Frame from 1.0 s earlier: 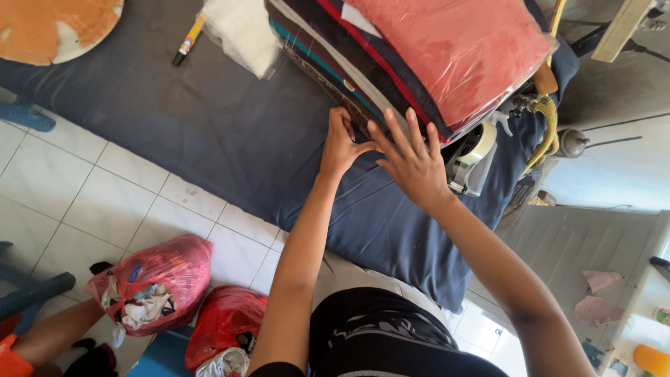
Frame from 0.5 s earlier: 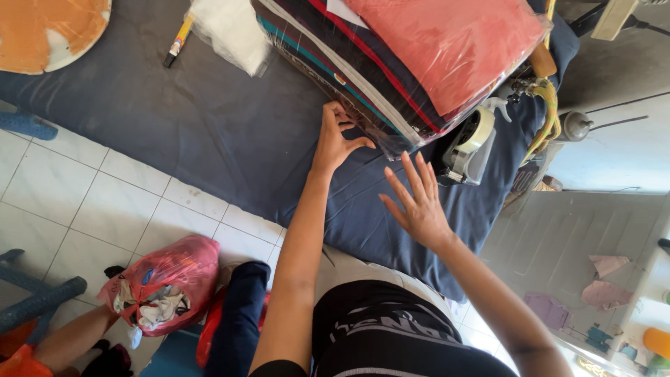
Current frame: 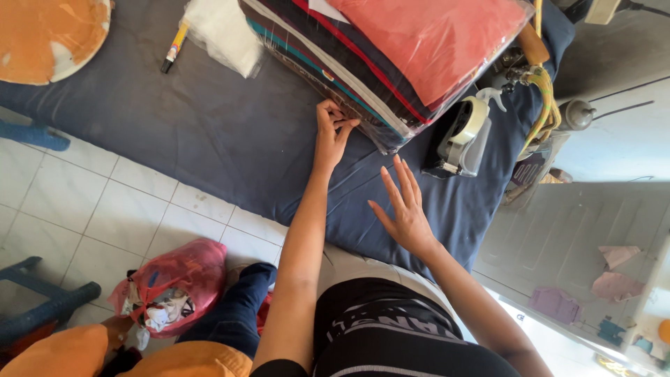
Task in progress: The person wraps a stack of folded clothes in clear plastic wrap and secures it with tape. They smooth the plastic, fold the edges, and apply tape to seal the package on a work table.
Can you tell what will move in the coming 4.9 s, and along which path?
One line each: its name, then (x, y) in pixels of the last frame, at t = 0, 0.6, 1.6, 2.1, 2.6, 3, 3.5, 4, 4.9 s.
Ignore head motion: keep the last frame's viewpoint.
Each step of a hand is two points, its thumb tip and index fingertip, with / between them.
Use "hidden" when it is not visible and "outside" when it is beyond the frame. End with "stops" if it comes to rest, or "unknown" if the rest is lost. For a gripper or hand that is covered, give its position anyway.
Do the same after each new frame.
strip of clear tape: hidden hidden hidden hidden hidden hidden hidden (448, 148) (432, 179)
left hand: (361, 113)/(342, 101) (364, 117)/(335, 99) outside outside outside outside (475, 218)/(475, 207) (431, 170)/(440, 139) (417, 170)/(439, 147)
right hand: (371, 206)/(383, 170) (386, 214)/(404, 178) (390, 228)/(398, 198) (393, 226)/(401, 197) (391, 225)/(397, 197) (387, 225)/(392, 199) (454, 200)/(447, 188) (456, 152)/(452, 153) (438, 184)/(433, 189)

